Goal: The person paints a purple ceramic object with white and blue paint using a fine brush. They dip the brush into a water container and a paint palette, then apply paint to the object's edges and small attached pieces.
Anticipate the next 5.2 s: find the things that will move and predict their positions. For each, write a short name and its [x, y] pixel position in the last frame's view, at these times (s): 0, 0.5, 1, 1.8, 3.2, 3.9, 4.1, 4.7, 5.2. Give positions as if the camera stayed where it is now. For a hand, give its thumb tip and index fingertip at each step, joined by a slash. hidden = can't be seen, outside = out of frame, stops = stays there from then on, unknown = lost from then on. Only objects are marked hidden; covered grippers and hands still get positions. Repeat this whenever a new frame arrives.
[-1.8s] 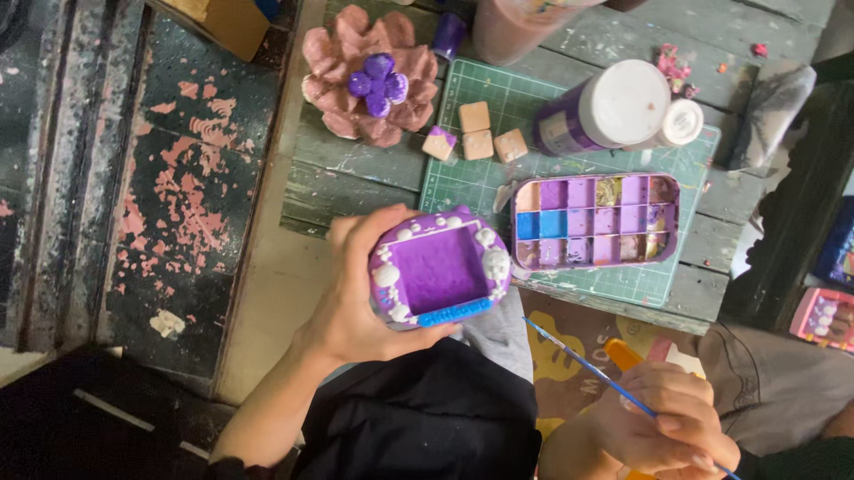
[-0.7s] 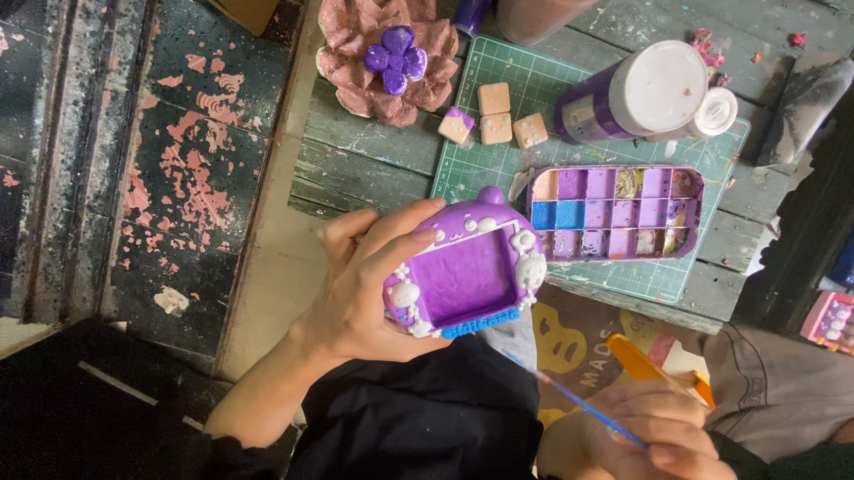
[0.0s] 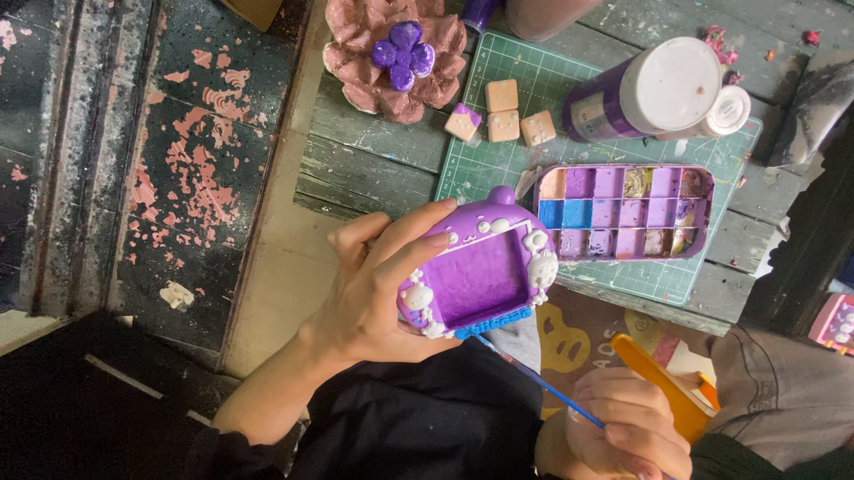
purple bear-shaped ceramic box: [478, 271] [457, 246] [470, 237] [483, 247] [455, 250] [440, 252] [436, 250] [426, 244] [423, 244]
fine blue paintbrush: [571, 404] [552, 391] [560, 386] [575, 393] [574, 394] [590, 386] [578, 391] [573, 382] [564, 381]
left hand: [476, 320]/[434, 243] [458, 300]/[412, 208] [469, 291]/[428, 198] [475, 308]/[444, 210] [456, 303]/[408, 212] [442, 303]/[391, 210] [442, 300]/[386, 208] [437, 293]/[373, 204] [433, 292]/[368, 207]
right hand: outside/[621, 428] [620, 450]/[599, 402] [640, 456]/[610, 403] [649, 457]/[616, 407] [636, 457]/[609, 405] [662, 450]/[632, 401] [651, 452]/[623, 406] [640, 446]/[614, 398] [628, 440]/[605, 395]

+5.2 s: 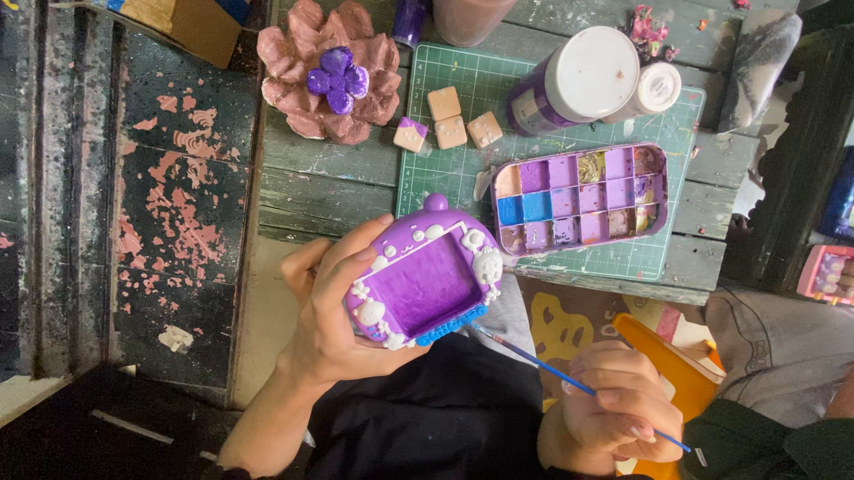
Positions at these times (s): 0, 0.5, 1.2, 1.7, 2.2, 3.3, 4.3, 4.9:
purple bear-shaped ceramic box: [424, 280] [416, 273] [409, 264] [414, 260] [402, 237] [365, 205] [375, 158] [375, 158]
fine blue paintbrush: [580, 387] [584, 374] [578, 361] [588, 359] [560, 359] [567, 315] outside outside
left hand: [442, 321]/[367, 259] [432, 314]/[359, 250] [430, 308]/[351, 228] [435, 304]/[359, 217] [428, 289]/[341, 181] [390, 251]/[308, 159] [399, 252]/[307, 110] [282, 229]/[262, 203]
right hand: [649, 438]/[622, 395] [652, 426]/[620, 385] [648, 410]/[620, 375] [657, 408]/[632, 370] [641, 419]/[605, 376] [641, 350]/[603, 324] outside outside

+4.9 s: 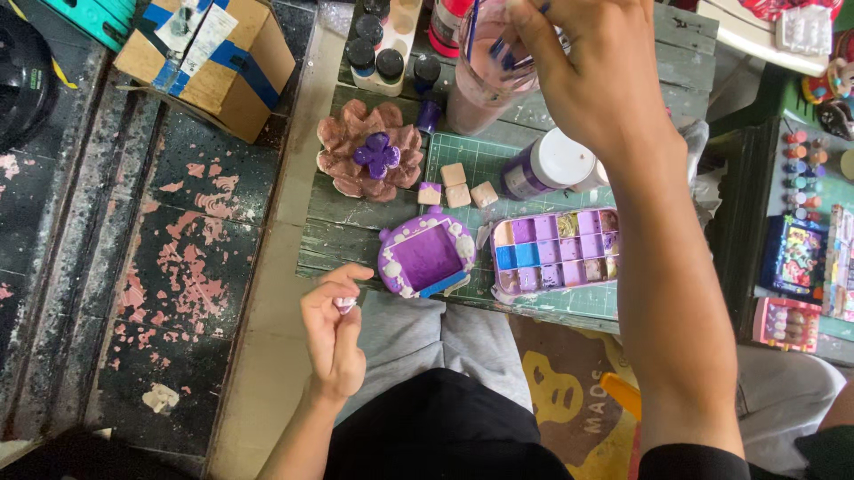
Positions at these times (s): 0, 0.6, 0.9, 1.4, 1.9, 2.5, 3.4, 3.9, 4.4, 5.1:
fine blue paintbrush: [531, 29] [529, 42] [528, 41] [535, 39] [542, 46] [542, 40] [535, 50] [534, 38] [538, 49] [568, 39]
small crumpled white tissue wad: [344, 305] [372, 298] [374, 303] [367, 314] [378, 296] [384, 279] [386, 288] [387, 289] [395, 286] [411, 270]
left hand: [352, 309]/[346, 289] [380, 309]/[367, 296] [373, 313]/[361, 296] [355, 313]/[359, 300] [382, 305]/[377, 284] [381, 298]/[375, 267] [386, 306]/[379, 277] [386, 306]/[379, 277] [394, 303]/[387, 274] [410, 287]/[404, 255]
right hand: [537, 22]/[532, 42] [518, 19]/[532, 45] [535, 16]/[537, 33] [535, 6]/[540, 28] [536, 6]/[536, 25] [542, 13]/[535, 15] [540, 19]/[538, 38] [547, 13]/[548, 32] [542, 5]/[538, 27] [559, 4]/[558, 43]

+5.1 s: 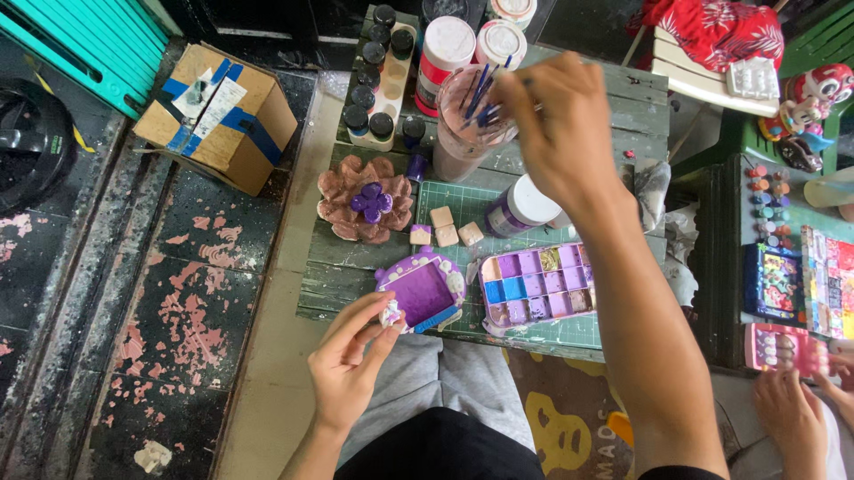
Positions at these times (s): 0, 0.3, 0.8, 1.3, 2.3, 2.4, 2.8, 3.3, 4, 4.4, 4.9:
fine blue paintbrush: [514, 107] [570, 111] [559, 114] [553, 152] [561, 170] [549, 267] [514, 365] [507, 376] [496, 379] stops
small crumpled white tissue wad: [391, 315] [405, 297] [434, 289] [442, 284] [450, 300] [449, 304] [456, 319] [454, 329] [446, 324] [442, 320] [433, 319]
left hand: [391, 331]/[384, 300] [406, 316]/[401, 282] [431, 306]/[432, 274] [436, 295]/[439, 267] [448, 318]/[443, 285] [448, 320]/[445, 285] [455, 333]/[450, 301] [449, 340]/[440, 323] [448, 334]/[421, 303] [443, 325]/[417, 286] [434, 322]/[411, 288]
right hand: [502, 81]/[507, 110] [625, 90]/[599, 100] [598, 126]/[578, 128] [575, 163]/[573, 156] [608, 240]/[594, 241] [589, 300]/[572, 301] [531, 379]/[520, 377] [511, 382]/[509, 373] [504, 381]/[507, 377] [494, 384]/[497, 375] [499, 393]/[504, 377]

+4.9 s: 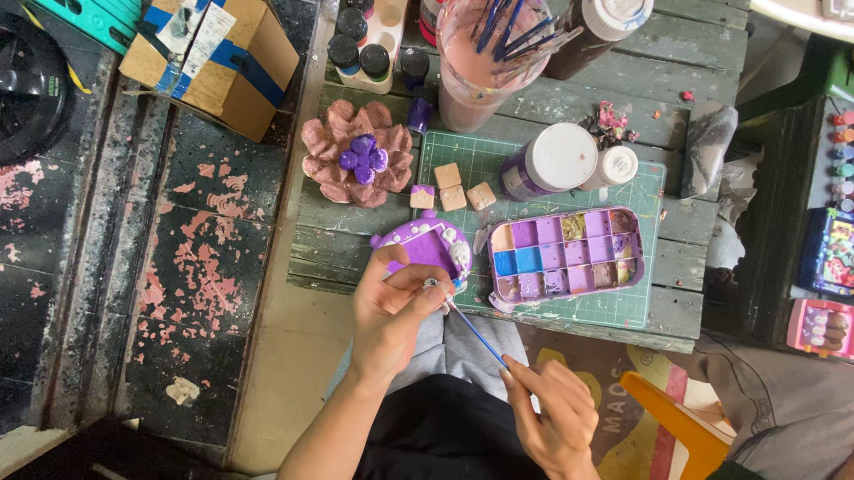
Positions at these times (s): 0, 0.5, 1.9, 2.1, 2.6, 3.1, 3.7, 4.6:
fine blue paintbrush: [499, 360] [529, 371] [501, 352] [500, 350] [561, 334] [568, 323] [563, 324] [529, 320]
small crumpled white tissue wad: [436, 291] [429, 295] [426, 284] [425, 284] [344, 189] hidden hidden hidden
small blue paint jar: [347, 64] [347, 64] [347, 64] [347, 64] [347, 64] [347, 64] [362, 61] [465, 286]
black paint jar cap: [343, 51] [343, 51] [343, 51] [343, 51] [343, 51] [343, 51] [360, 51] [489, 287]
left hand: [437, 294]/[413, 255] [424, 306]/[395, 253] [430, 288]/[400, 260] [427, 292]/[398, 265] [328, 188]/[328, 164] [368, 63]/[352, 19] [373, 64]/[361, 27] [459, 316]/[461, 267]
right hand: [505, 370]/[511, 355] [530, 379]/[535, 365] [516, 383]/[516, 360] [516, 380]/[516, 357] [612, 373]/[585, 345] [642, 334]/[600, 334] [635, 331]/[592, 329] [471, 323]/[491, 264]

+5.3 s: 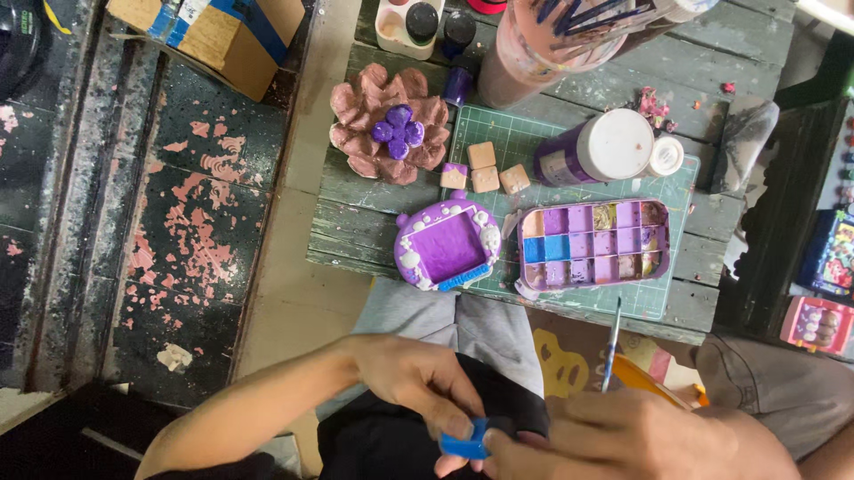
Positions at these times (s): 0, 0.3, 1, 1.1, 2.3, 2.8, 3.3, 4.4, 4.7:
fine blue paintbrush: [607, 373] [597, 424] [570, 351] [567, 366] hidden [601, 461] [554, 420] [626, 368] [611, 345]
small crumpled white tissue wad: hidden hidden hidden hidden [419, 338] hidden hidden hidden [331, 301]
small blue paint jar: [463, 439] [445, 455] [468, 366] [466, 372] [463, 362] [473, 365] [472, 365] [462, 352] [365, 275]
black paint jar cap: [499, 436] [478, 451] [496, 369] [494, 377] [521, 213] stops
left hand: [461, 436]/[463, 461] [448, 439]/[454, 466] [465, 368]/[465, 380] [465, 370]/[462, 387] [454, 387]/[466, 347] [465, 382]/[471, 342] [465, 384]/[470, 343] [459, 377]/[456, 328] [374, 288]/[354, 255]
right hand: [549, 458]/[498, 442] [562, 422]/[522, 441] [496, 402]/[492, 351] [508, 409]/[494, 363] [658, 300]/[661, 263] [623, 478]/[645, 477] [566, 447]/[557, 420] [769, 369]/[666, 361] [693, 351]/[633, 349]

